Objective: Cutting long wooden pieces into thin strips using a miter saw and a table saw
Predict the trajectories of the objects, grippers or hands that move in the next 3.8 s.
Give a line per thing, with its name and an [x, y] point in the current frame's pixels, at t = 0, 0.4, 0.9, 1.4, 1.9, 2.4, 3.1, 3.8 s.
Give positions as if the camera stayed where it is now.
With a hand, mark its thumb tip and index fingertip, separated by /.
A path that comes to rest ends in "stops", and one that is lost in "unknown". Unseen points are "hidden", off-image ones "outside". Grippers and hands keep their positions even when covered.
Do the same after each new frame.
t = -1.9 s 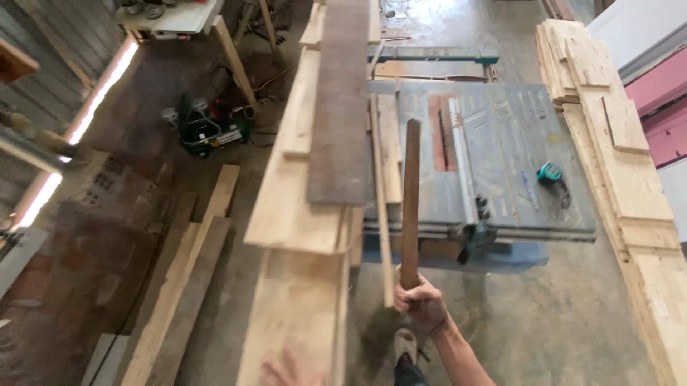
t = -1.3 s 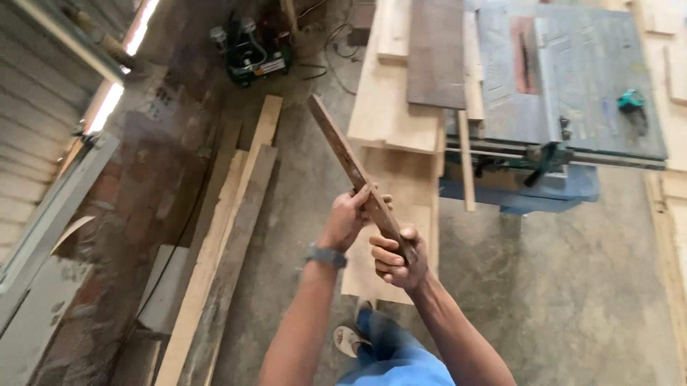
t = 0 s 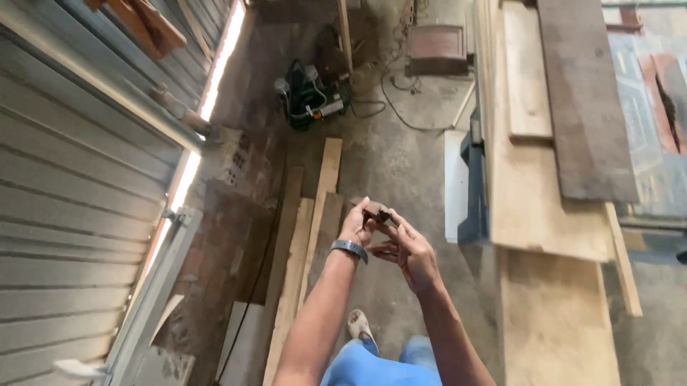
dark brown wooden strip: [376, 212] [341, 144] [378, 29] [399, 3] [418, 72] [419, 89] [413, 71] [413, 71]
long black power cord with plug: [395, 112] [395, 112] [395, 112] [395, 112] [395, 112] [395, 112] [383, 101] [368, 44]
black compressor cord with plug: hidden hidden hidden hidden hidden [325, 19] [306, 33] [317, 30]
left hand: [371, 196]/[373, 204] [370, 178]/[369, 186] [375, 112]/[377, 116] [329, 63]/[331, 63] [325, 45]/[321, 45] [329, 38]/[329, 41] [308, 43]/[309, 48] [356, 37]/[358, 39]
right hand: [402, 226]/[388, 212] [378, 191]/[371, 200] [388, 105]/[381, 116] [404, 72]/[404, 77] [422, 108]/[425, 118] [417, 121]/[425, 126] [390, 103]/[392, 98] [365, 45]/[364, 41]

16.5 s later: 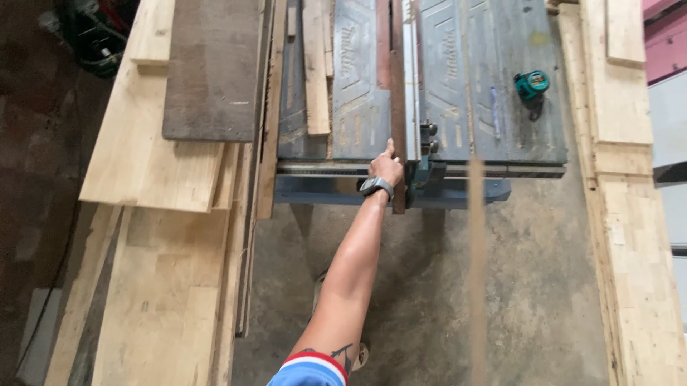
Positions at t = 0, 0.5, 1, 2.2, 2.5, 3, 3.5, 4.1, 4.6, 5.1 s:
dark brown wooden strip: [398, 123] [396, 128] [396, 124] [400, 114] [401, 114] [399, 102] [398, 106] [398, 102] [397, 82] [396, 78]
long pale wooden push stick: hidden [470, 125] [464, 90] [467, 95] stops
left hand: [396, 158]/[392, 140] [395, 158]/[392, 139] [395, 157]/[391, 139] [403, 155]/[395, 124] [402, 151]/[394, 121] [397, 144]/[392, 114] [397, 141]/[389, 112] [389, 142]/[389, 121] [393, 184]/[388, 131] [387, 172]/[387, 128]

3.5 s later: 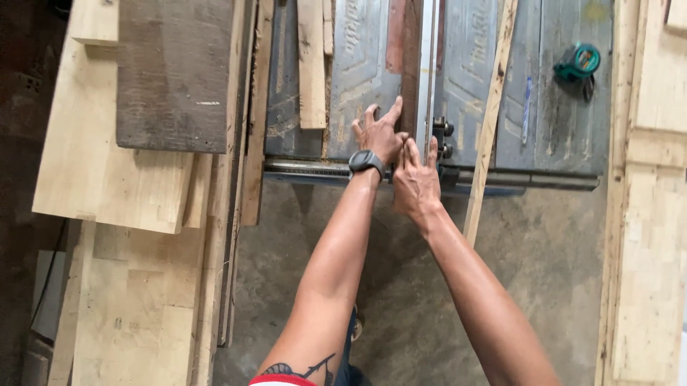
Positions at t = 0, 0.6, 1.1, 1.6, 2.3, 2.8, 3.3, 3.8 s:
dark brown wooden strip: [409, 96] [410, 92] [410, 71] [409, 64] [409, 63] [412, 45] [413, 36] [415, 29]
left hand: [405, 136]/[398, 101] [395, 136]/[397, 112] [394, 191]/[394, 130] [390, 175]/[394, 125] [391, 172]/[394, 130] [395, 167]/[400, 140] [389, 167]/[398, 140] [393, 161]/[404, 134]
right hand: [399, 199]/[399, 148] [397, 192]/[400, 141] [392, 184]/[398, 130] [396, 180]/[401, 126] [395, 169]/[401, 119] [397, 164]/[401, 117] [399, 159]/[401, 114] [417, 164]/[413, 122]

